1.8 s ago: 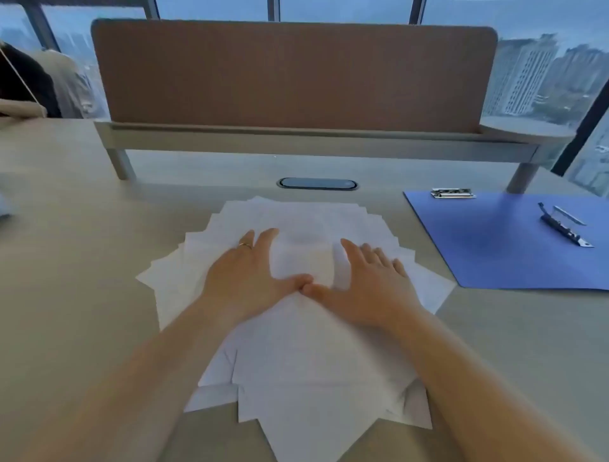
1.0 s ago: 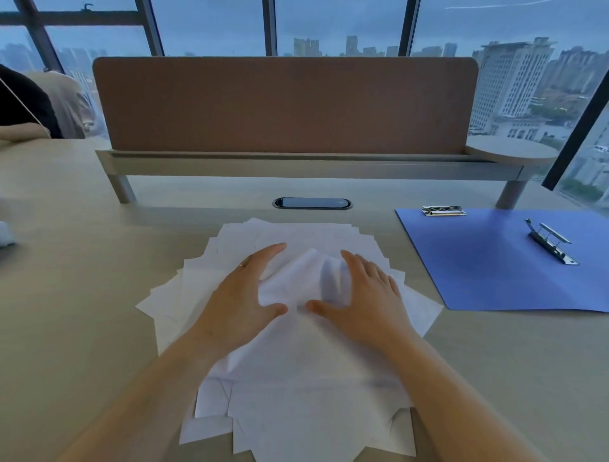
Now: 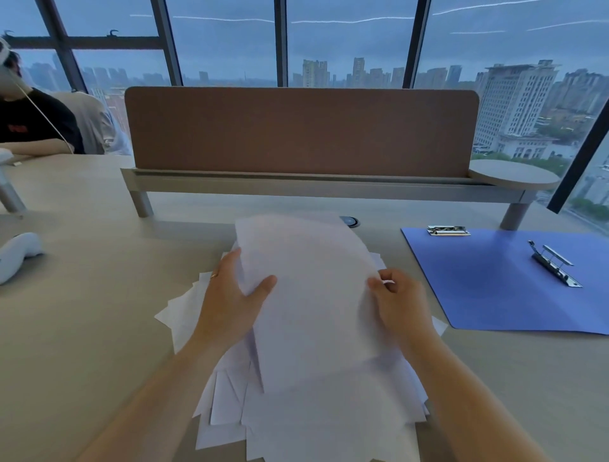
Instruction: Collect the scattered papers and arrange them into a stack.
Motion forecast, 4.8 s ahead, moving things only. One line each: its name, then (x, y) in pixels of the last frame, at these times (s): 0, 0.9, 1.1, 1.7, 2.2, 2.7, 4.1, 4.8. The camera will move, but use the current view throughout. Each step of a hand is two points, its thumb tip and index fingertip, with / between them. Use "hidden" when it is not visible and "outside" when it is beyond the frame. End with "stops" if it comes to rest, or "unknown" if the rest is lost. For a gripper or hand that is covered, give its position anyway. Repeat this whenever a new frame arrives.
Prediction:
stack of white papers: (314, 295) (303, 305) (305, 311) (300, 305) (306, 299) (228, 248) (269, 259) (272, 263)
white paper sheet: hidden hidden hidden hidden hidden (306, 300) (342, 259) hidden
left hand: (274, 274)/(243, 245) (266, 281)/(269, 286) (270, 284)/(274, 287) (261, 289)/(240, 258) (259, 270)/(270, 281) (223, 273)/(229, 274) (235, 257)/(241, 254) (236, 261)/(233, 262)
right hand: (373, 277)/(367, 280) (372, 274)/(382, 273) (366, 280)/(375, 276) (365, 277)/(374, 272) (359, 290)/(351, 277) (322, 324)/(344, 276) (358, 287)/(352, 293) (356, 292)/(358, 282)

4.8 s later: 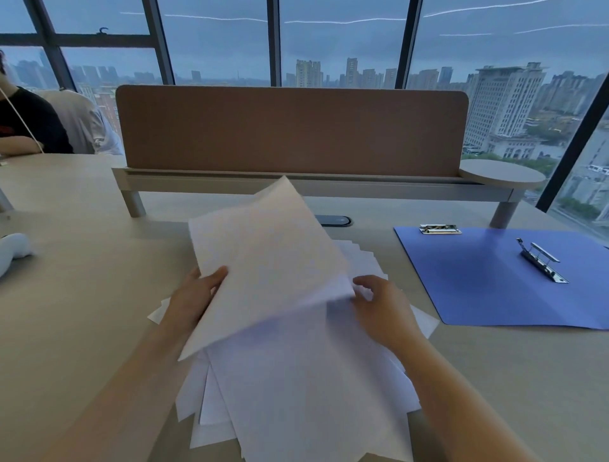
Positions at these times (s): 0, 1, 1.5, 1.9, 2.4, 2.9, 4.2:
stack of white papers: (266, 262) (231, 233) (259, 248) (280, 276) (300, 300) (302, 288) (220, 238)
white paper sheet: (309, 371) (301, 355) (307, 359) hidden hidden hidden hidden
left hand: (230, 260)/(227, 261) (236, 263)/(233, 280) (235, 269)/(250, 270) (234, 265)/(242, 265) (258, 276)/(249, 263) (263, 280)/(273, 284) (216, 275)/(234, 259)
right hand: (350, 290)/(352, 280) (296, 355)/(328, 286) (301, 357)/(335, 296) (348, 297)/(345, 309) (368, 263)/(349, 272) (344, 277)/(335, 274) (321, 305)/(343, 291)

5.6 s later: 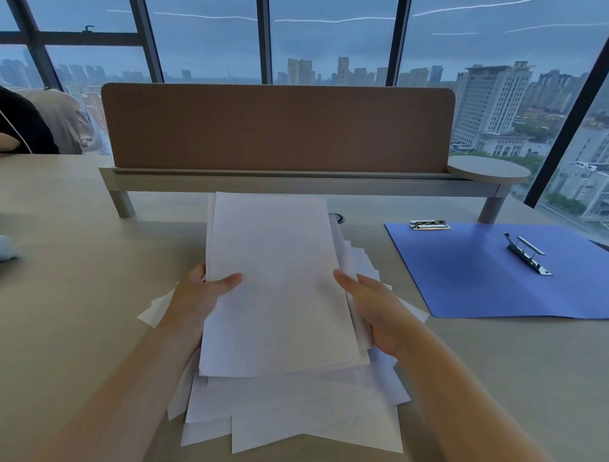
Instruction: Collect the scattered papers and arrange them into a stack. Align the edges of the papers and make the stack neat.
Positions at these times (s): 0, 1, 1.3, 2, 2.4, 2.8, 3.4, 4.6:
stack of white papers: (278, 284) (286, 307) (277, 295) (283, 314) (285, 310) (263, 281) (243, 251) (282, 269)
left hand: (245, 277)/(237, 264) (251, 274)/(258, 273) (233, 258)/(247, 262) (239, 286)/(239, 287) (247, 287)/(253, 285) (225, 294)/(228, 290) (220, 280)/(219, 264) (244, 272)/(255, 265)
right hand: (333, 270)/(326, 283) (325, 269)/(321, 268) (321, 273)/(317, 276) (326, 295)/(320, 299) (328, 294)/(324, 294) (357, 277)/(350, 276) (321, 317)/(310, 312) (334, 282)/(322, 277)

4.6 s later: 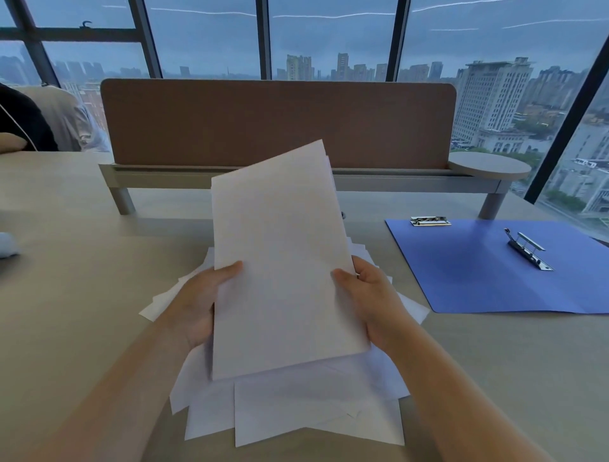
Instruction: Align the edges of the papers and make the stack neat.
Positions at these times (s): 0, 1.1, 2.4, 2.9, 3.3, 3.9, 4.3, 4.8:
stack of white papers: (284, 265) (223, 235) (272, 264) (226, 242) (253, 238) (259, 242) (265, 244) (267, 256)
white paper sheet: hidden hidden hidden (301, 319) (305, 321) (311, 338) (311, 340) (302, 328)
left hand: (245, 268)/(256, 261) (214, 278)/(225, 263) (236, 264)/(239, 256) (205, 279)/(219, 263) (223, 273)/(225, 267) (230, 266)/(229, 261) (233, 262)/(234, 254) (225, 259)/(224, 254)
right hand: (336, 278)/(323, 273) (309, 297)/(345, 273) (342, 283)/(324, 274) (315, 318)/(353, 275) (318, 319)/(359, 272) (331, 310)/(369, 300) (330, 316)/(367, 297) (347, 276)/(340, 287)

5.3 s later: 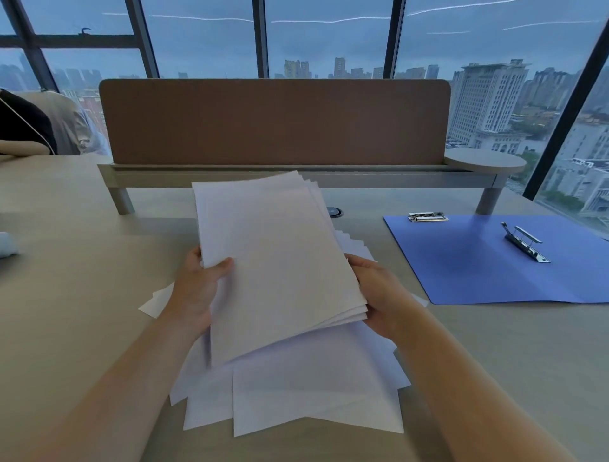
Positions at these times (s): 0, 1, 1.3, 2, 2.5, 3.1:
stack of white papers: (274, 262) (228, 235) (241, 233) (243, 232) (226, 222) (279, 271)
white paper sheet: hidden (288, 287) (287, 287) (279, 275) (324, 245) hidden
left hand: (234, 260)/(224, 245) (220, 266)/(225, 254) (228, 267)/(231, 259) (228, 262)/(231, 259) (213, 248)/(226, 252) (237, 256)/(240, 246)
right hand: (337, 272)/(319, 262) (318, 294)/(366, 262) (311, 313)/(358, 257) (316, 273)/(303, 258) (371, 253)/(362, 261) (335, 258)/(320, 263)

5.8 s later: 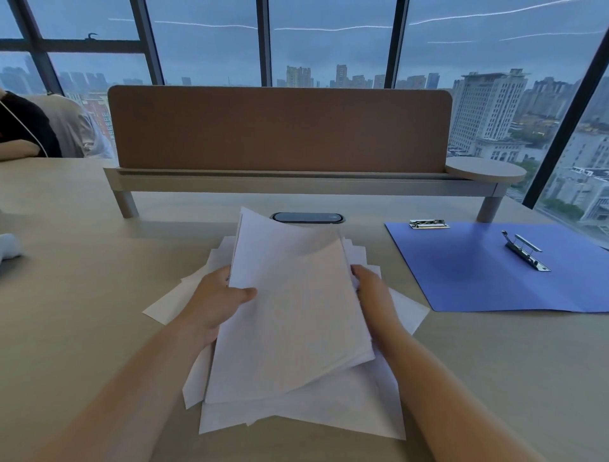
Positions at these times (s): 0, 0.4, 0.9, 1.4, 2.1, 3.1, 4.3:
stack of white papers: (290, 310) (286, 318) (280, 278) (222, 251) (234, 243) (241, 238) (233, 248)
white paper sheet: hidden hidden hidden (295, 327) (295, 318) (300, 293) hidden
left hand: (257, 293)/(256, 276) (249, 294)/(249, 287) (240, 269)/(248, 259) (231, 276)/(237, 270) (222, 278)/(228, 262) (217, 258)/(222, 261) (226, 267)/(229, 260)
right hand: (344, 276)/(336, 285) (348, 267)/(350, 264) (332, 262)/(315, 272) (319, 266)/(315, 268) (289, 309)/(329, 273) (350, 270)/(345, 276) (304, 312)/(351, 263)

